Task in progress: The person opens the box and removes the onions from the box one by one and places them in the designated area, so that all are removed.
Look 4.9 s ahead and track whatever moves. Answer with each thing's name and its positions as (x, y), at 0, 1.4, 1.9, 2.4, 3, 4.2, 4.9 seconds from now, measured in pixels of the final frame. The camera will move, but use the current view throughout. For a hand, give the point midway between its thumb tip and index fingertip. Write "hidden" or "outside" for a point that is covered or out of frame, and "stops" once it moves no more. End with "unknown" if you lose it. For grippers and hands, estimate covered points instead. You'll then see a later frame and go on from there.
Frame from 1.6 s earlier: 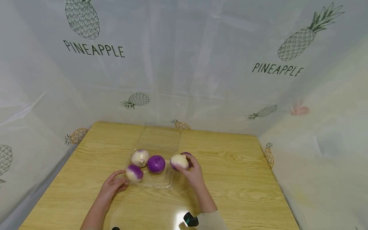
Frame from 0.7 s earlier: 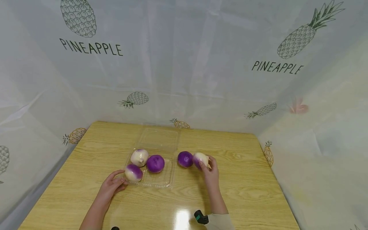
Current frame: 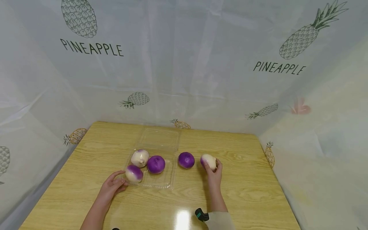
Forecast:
white and purple onion: (208, 162) (203, 163) stops
right hand: (212, 163) (204, 165) (204, 165) (204, 164) (205, 165) (162, 169) (136, 176)

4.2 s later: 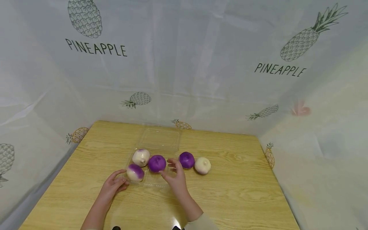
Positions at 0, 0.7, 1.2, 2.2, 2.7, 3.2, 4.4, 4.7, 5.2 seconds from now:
white and purple onion: (135, 172) (135, 172) (135, 172) (135, 172) (139, 170) (148, 168) (179, 162) (186, 161) (197, 159)
right hand: (164, 168) (138, 175) (131, 175) (130, 175) (135, 172) (144, 168) (177, 160) (185, 158) (196, 158)

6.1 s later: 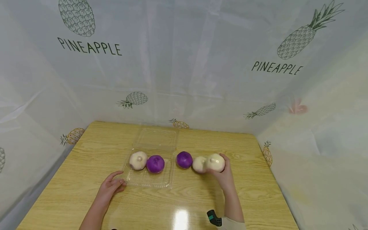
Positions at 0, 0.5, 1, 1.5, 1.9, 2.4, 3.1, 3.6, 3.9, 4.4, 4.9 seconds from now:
right hand: (216, 164) (221, 167) stops

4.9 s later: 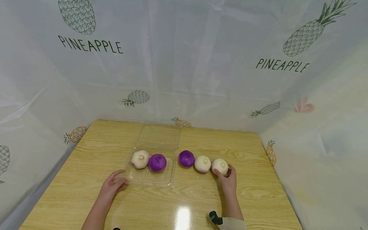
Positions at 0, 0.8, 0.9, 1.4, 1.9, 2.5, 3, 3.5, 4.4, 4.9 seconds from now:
right hand: (225, 169) (229, 172) (230, 171) (209, 168) (183, 169) (160, 165) (147, 163) (142, 161) (138, 161) (137, 162)

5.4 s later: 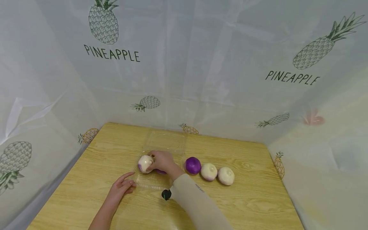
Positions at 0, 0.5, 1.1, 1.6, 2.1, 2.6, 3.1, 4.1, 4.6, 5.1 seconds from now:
white and purple onion: (146, 164) (146, 164) (148, 162) (154, 161) (165, 163) (175, 165) (189, 164) (221, 168) (231, 173) (241, 178)
right hand: (146, 165) (146, 165) (147, 163) (155, 162) (165, 164) (174, 163) (190, 160) (225, 164) (237, 169) (248, 175)

